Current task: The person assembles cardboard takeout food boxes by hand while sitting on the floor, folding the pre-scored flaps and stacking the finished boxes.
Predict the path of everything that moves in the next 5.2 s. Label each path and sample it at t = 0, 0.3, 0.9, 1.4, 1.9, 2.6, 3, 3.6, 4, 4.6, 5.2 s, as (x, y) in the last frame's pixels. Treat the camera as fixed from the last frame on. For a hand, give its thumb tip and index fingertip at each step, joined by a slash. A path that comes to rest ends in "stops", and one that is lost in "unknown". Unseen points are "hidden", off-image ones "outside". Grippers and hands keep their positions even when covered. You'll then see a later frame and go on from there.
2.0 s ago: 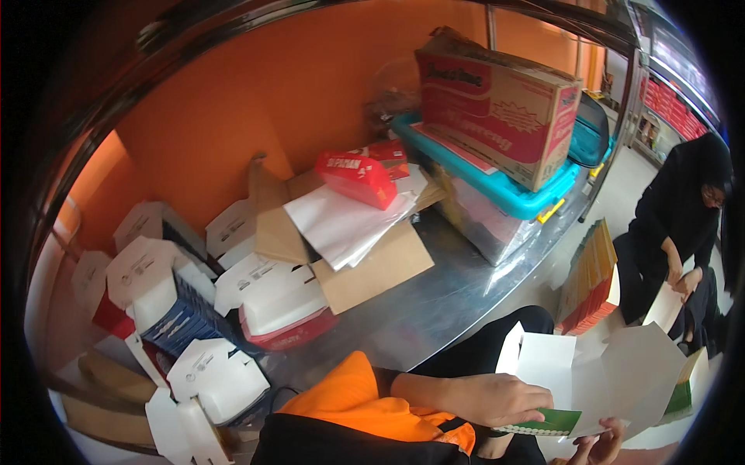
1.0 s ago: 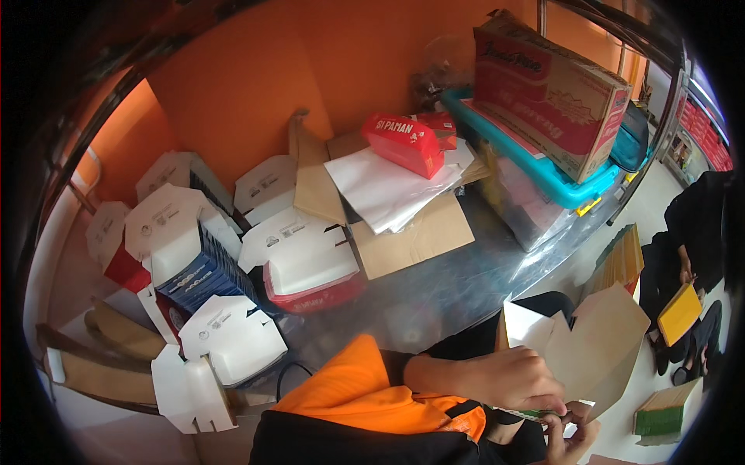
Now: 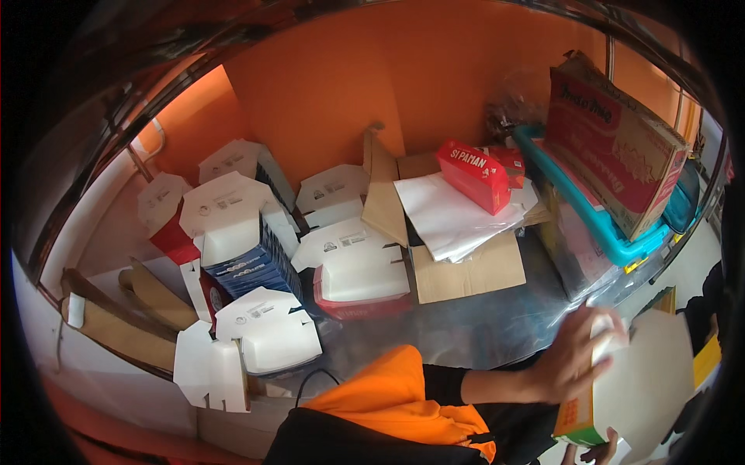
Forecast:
yellow, orange and green takeout box: (617, 389) (625, 376) (601, 461) (608, 458) (605, 457) (625, 435) (622, 455) hidden hidden hidden hidden
left hand: (606, 362)/(613, 331) (596, 323)/(601, 313) outside/(592, 452) (568, 457)/(586, 454) (578, 451)/(611, 437) (590, 430)/(627, 408) (590, 441)/(630, 412) unknown
right hand: (577, 435)/(612, 426) (591, 432)/(621, 422) (600, 463)/(611, 459) (614, 455)/(621, 444) (592, 461)/(609, 452) (608, 464)/(616, 452) (606, 450)/(619, 444) unknown

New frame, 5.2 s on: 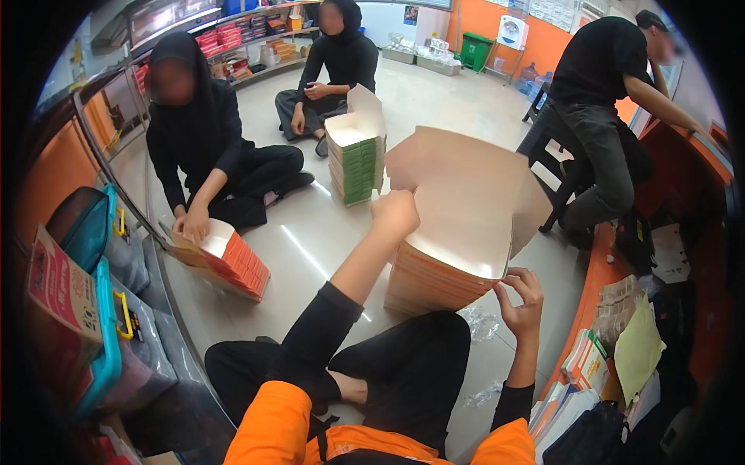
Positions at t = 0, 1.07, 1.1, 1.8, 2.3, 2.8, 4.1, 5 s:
yellow, orange and green takeout box: (463, 215) (455, 209) (454, 209) (455, 219) (455, 224) (455, 229) (445, 212) (444, 208)
crumpled clear plastic wrap: (480, 322) (480, 322) (480, 322) (480, 322) (480, 322) (480, 322) (481, 328) (502, 375)
left hand: (411, 210)/(401, 205) (498, 239)/(490, 234) (500, 237)/(490, 233) (420, 182)/(404, 203) (416, 189)/(398, 218) (418, 192)/(394, 214) (394, 206)/(386, 228) (324, 420)/(338, 398)
right hand: (499, 285)/(503, 279) (510, 254)/(507, 245) (511, 255)/(508, 246) (511, 224)/(500, 237) (509, 230)/(502, 239) (507, 231)/(501, 243) (461, 340)/(464, 336) (442, 324)/(422, 323)

